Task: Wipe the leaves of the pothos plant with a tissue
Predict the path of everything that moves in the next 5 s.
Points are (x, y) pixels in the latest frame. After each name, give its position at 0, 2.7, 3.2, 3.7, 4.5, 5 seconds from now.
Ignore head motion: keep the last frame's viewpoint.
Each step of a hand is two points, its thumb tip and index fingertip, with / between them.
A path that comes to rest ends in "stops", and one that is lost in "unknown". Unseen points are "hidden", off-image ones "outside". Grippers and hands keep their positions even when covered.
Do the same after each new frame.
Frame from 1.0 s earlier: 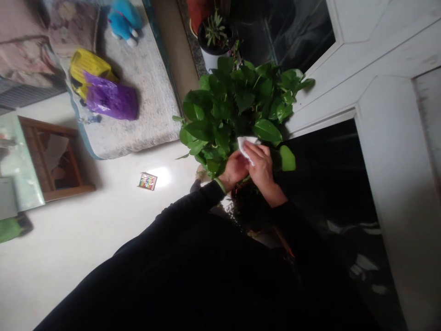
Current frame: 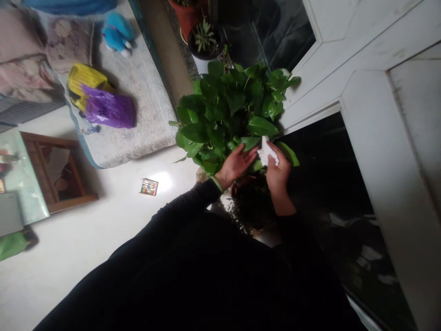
white tissue: (267, 153) (258, 143) (267, 145) (267, 146) (260, 146) (257, 146)
left hand: (244, 146)/(246, 144) (236, 149)/(238, 150) (236, 147)/(240, 146) (251, 155)/(250, 147) (247, 155)/(248, 153) (247, 154)/(249, 153)
right hand: (271, 155)/(265, 141) (264, 148)/(254, 139) (271, 149)/(263, 136) (273, 156)/(268, 139) (266, 155)/(257, 144) (261, 156)/(253, 144)

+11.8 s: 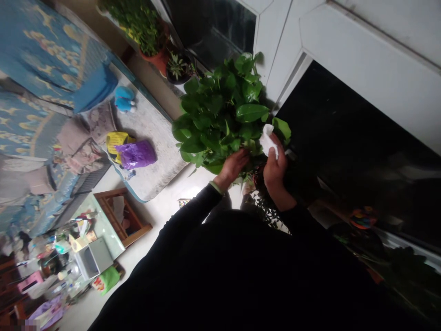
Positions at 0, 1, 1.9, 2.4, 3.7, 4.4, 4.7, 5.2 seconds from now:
white tissue: (268, 141) (237, 153) (294, 152) (283, 154) (272, 139) (286, 153) (256, 134) (285, 151)
right hand: (272, 146)/(267, 135) (237, 155)/(232, 145) (308, 152)/(300, 149) (291, 160)/(281, 151) (269, 150)/(264, 139) (289, 164)/(285, 145) (255, 152)/(252, 135) (284, 161)/(282, 143)

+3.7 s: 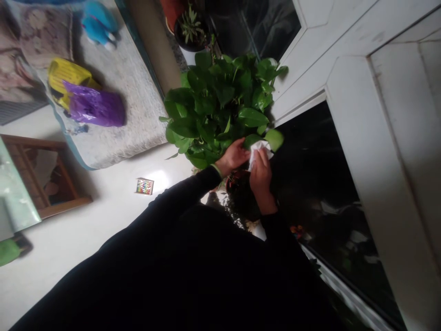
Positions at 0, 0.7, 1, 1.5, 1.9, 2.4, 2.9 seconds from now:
white tissue: (259, 152) (269, 169) (251, 142) (267, 166) (268, 167) (257, 169) (235, 157)
left hand: (245, 140)/(252, 136) (243, 136)/(251, 134) (247, 140)/(257, 136) (245, 136)/(257, 132) (242, 131)/(257, 132) (237, 161)/(239, 155) (237, 148)/(238, 151)
right hand: (254, 161)/(252, 148) (268, 179)/(270, 162) (244, 158)/(245, 141) (264, 175)/(267, 159) (264, 172)/(264, 160) (257, 169)/(255, 163) (235, 164)/(230, 155)

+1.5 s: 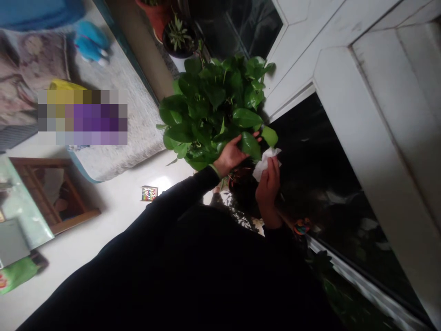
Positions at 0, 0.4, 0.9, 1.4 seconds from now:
white tissue: (266, 163) (267, 163) (257, 166) (234, 156)
left hand: (242, 135)/(253, 129) (238, 130)/(253, 130) (236, 160)/(238, 154) (234, 148)/(236, 150)
right hand: (264, 172)/(266, 155) (264, 169)/(262, 156) (257, 166)/(255, 161) (235, 164)/(229, 155)

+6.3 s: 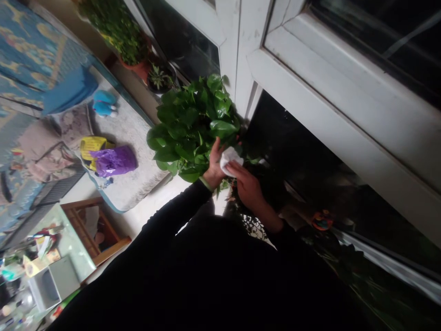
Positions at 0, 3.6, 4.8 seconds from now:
white tissue: (230, 161) (179, 192) (211, 119)
left hand: (218, 136)/(237, 136) (149, 182)/(156, 180) (182, 79)/(189, 81)
right hand: (238, 178)/(222, 166) (181, 199)/(184, 188) (208, 125)/(213, 123)

